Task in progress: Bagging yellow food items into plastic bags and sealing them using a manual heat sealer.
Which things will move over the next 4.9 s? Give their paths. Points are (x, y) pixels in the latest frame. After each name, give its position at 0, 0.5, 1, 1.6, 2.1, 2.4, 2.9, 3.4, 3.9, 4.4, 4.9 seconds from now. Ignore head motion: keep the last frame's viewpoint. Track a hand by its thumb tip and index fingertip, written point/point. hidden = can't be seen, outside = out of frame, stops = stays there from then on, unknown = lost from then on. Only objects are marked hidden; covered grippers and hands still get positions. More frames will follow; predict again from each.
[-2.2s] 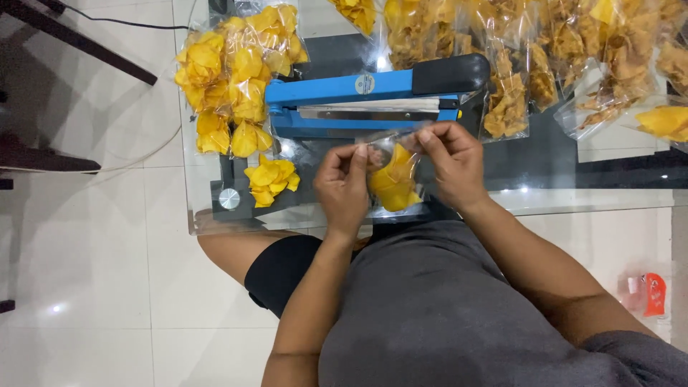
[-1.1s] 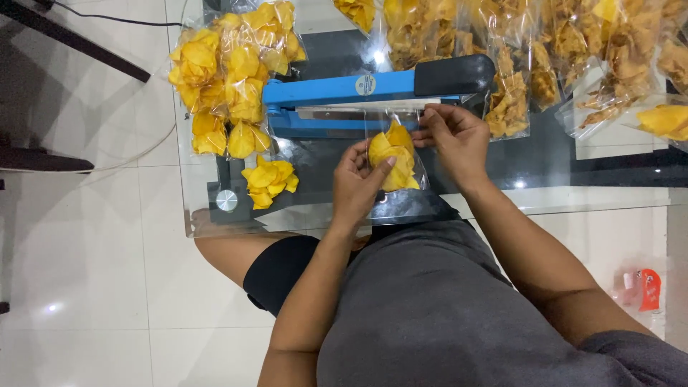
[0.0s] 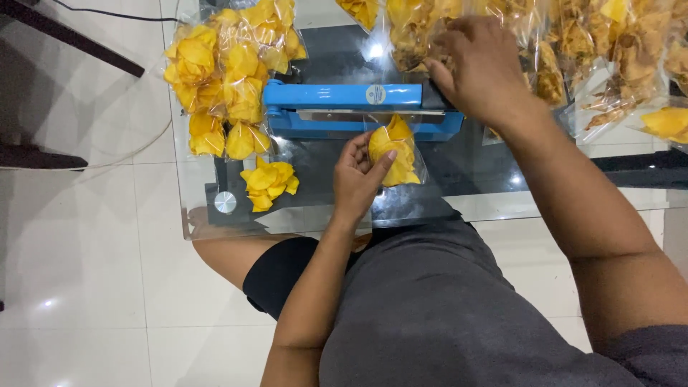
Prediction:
clear bag of yellow chips: (394, 151) (396, 152) (396, 150) (396, 149) (410, 181) (418, 195) (429, 204) (438, 215) (442, 216) (432, 217) (407, 200)
left hand: (392, 155)/(377, 133) (380, 148)/(376, 136) (383, 144)/(382, 138) (393, 137)/(390, 134) (412, 175)/(407, 168) (423, 211)/(411, 180) (418, 185)/(414, 175) (445, 195)/(432, 179) (401, 184)/(405, 181) (420, 182)/(418, 175) (372, 150)/(377, 155)
right hand: (429, 65)/(436, 36) (432, 69)/(427, 47) (434, 70)/(425, 50) (442, 38)/(439, 27) (463, 18)/outside (466, 145)/(491, 107) (441, 180)/(436, 178) (441, 181)/(433, 180) (450, 165)/(443, 165) (424, 183)/(428, 166) (432, 150)/(430, 152)

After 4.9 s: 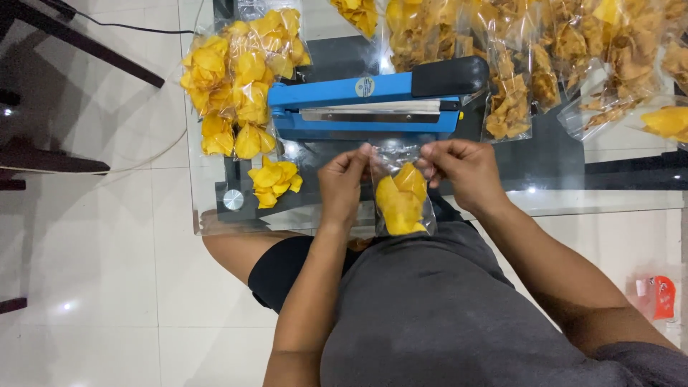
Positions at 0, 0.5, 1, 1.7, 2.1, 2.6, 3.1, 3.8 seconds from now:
clear bag of yellow chips: (402, 196) (388, 151) (384, 147) (384, 147) (383, 144) (405, 194) (402, 205) (406, 209)
left hand: (368, 148)/(373, 153) (376, 146)/(376, 146) (372, 147)/(372, 142) (372, 143)/(374, 140) (381, 140)/(380, 140) (404, 207)/(397, 186) (401, 178)/(397, 172) (378, 177)/(388, 175)
right hand: (425, 147)/(425, 151) (467, 95)/(451, 101) (427, 31)/(432, 6) (423, 68)/(419, 48) (433, 31)/(434, 21) (461, 127)/(485, 108) (409, 175)/(401, 172) (410, 171)/(412, 170)

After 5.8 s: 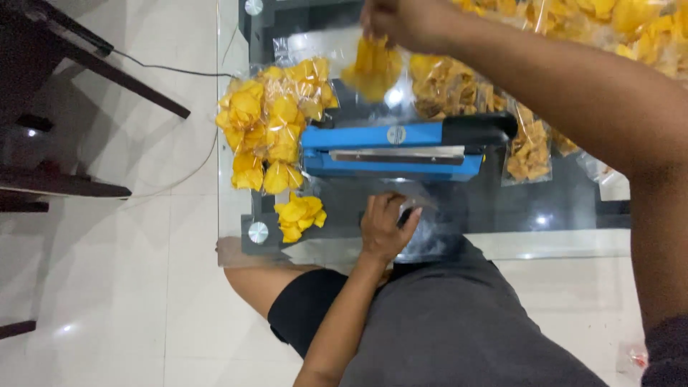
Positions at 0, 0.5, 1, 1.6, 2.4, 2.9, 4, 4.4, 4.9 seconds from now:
clear bag of yellow chips: (372, 65) (351, 105) stops
clear bag of yellow chips: hidden (396, 21) (396, 21) (396, 21) (410, 14) (463, 84) (403, 222) stops
left hand: (419, 209)/(406, 198) (409, 206)/(399, 193) (408, 204)/(397, 194) (409, 201)/(399, 194) (408, 203)/(399, 193) (435, 210)/(379, 176) (416, 233)/(401, 193) stops
right hand: (368, 26)/(365, 39) (377, 62)/(369, 50) (405, 84)/(398, 63) (393, 104)/(372, 111) outside (483, 17)/(461, 25) (433, 222)/(402, 193) (428, 217)/(402, 191) (435, 217)/(407, 191)

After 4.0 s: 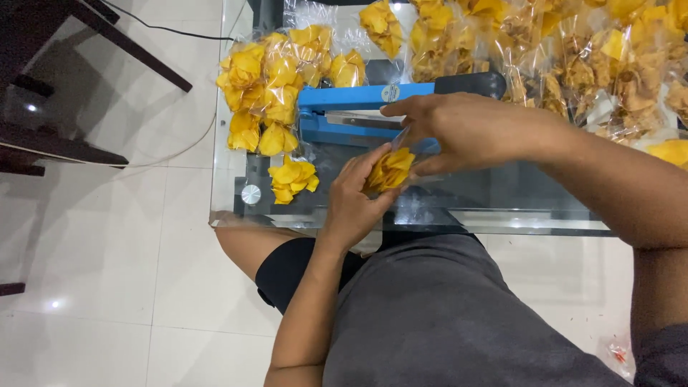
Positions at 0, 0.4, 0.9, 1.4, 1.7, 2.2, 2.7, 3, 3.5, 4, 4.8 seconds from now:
clear bag of yellow chips: (389, 170) (391, 168) (391, 166) (393, 168) (388, 165) (390, 168) (393, 167) (389, 167) (387, 177) (302, 184) (261, 190)
small bunch of yellow chips: hidden hidden hidden hidden hidden hidden hidden (414, 162) (394, 136) (374, 116) (303, 174)
left hand: (402, 187)/(390, 146) (404, 189)/(389, 140) (400, 187)/(388, 144) (402, 186)/(393, 146) (395, 185)/(383, 137) (396, 185)/(390, 144) (399, 183)/(391, 145) (401, 184)/(391, 146) (394, 194)/(391, 158) (300, 194)/(291, 158) (265, 184)/(246, 170)
right hand: (419, 174)/(391, 146) (414, 166)/(391, 143) (421, 166)/(395, 141) (420, 172)/(394, 147) (420, 172)/(407, 151) (409, 167)/(393, 152) (419, 165)/(395, 147) (423, 156)/(408, 146) (416, 126)/(408, 115) (401, 112)/(401, 105) (323, 170)/(323, 161)

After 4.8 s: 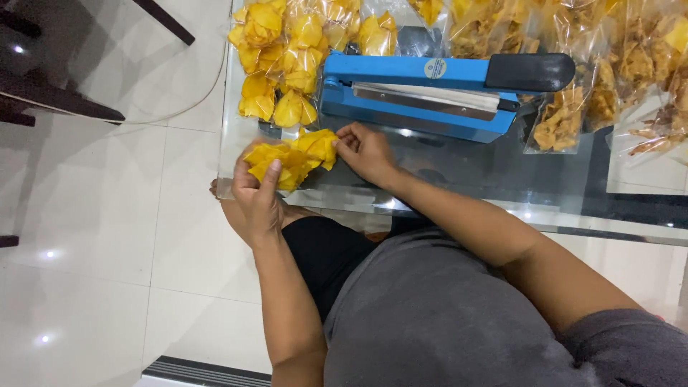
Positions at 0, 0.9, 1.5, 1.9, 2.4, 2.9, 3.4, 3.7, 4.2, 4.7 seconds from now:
clear bag of yellow chips: (275, 163) (399, 149) (430, 155) (424, 162) (415, 168) (424, 158) (432, 135) stops
small bunch of yellow chips: (316, 147) (328, 140) stops
left hand: (280, 157)/(259, 139) (412, 163)/(392, 116) (390, 139)/(396, 131) (391, 142)/(398, 140) (392, 132)/(396, 131) (407, 116)/(408, 117) (416, 128)/(409, 121) (426, 147)/(405, 124) (424, 151)/(403, 129) (422, 151)/(407, 131)
right hand: (338, 144)/(338, 135) (410, 129)/(410, 121) (450, 132)/(456, 131) (426, 165)/(433, 165) (443, 134)/(446, 134) (455, 126)/(455, 118) (465, 103)/(464, 96) (463, 98)/(463, 92) (550, 90)/(541, 93) (511, 10)/outside

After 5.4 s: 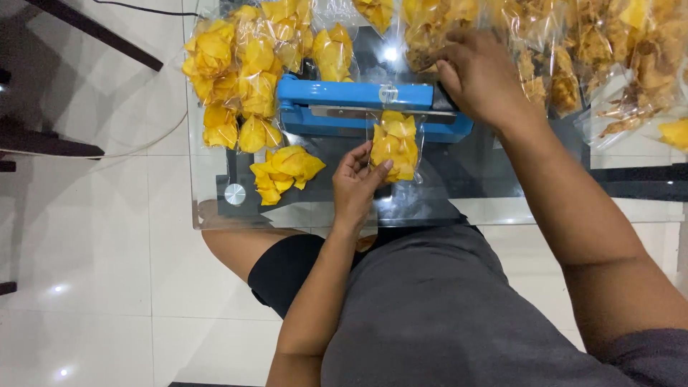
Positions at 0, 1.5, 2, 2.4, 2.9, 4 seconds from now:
clear bag of yellow chips: (396, 144) (412, 193) (425, 204) (433, 199) (407, 162) (391, 147)
left hand: (387, 165)/(371, 143) (424, 208)/(410, 185) (429, 190)/(421, 179) (381, 159)/(387, 169) (404, 168)/(397, 158) (389, 154)/(381, 143)
right hand: (439, 65)/(436, 53) (446, 176)/(461, 136) (433, 184)/(433, 177) (444, 153)/(440, 156) (436, 123)/(431, 126) (442, 64)/(448, 41)

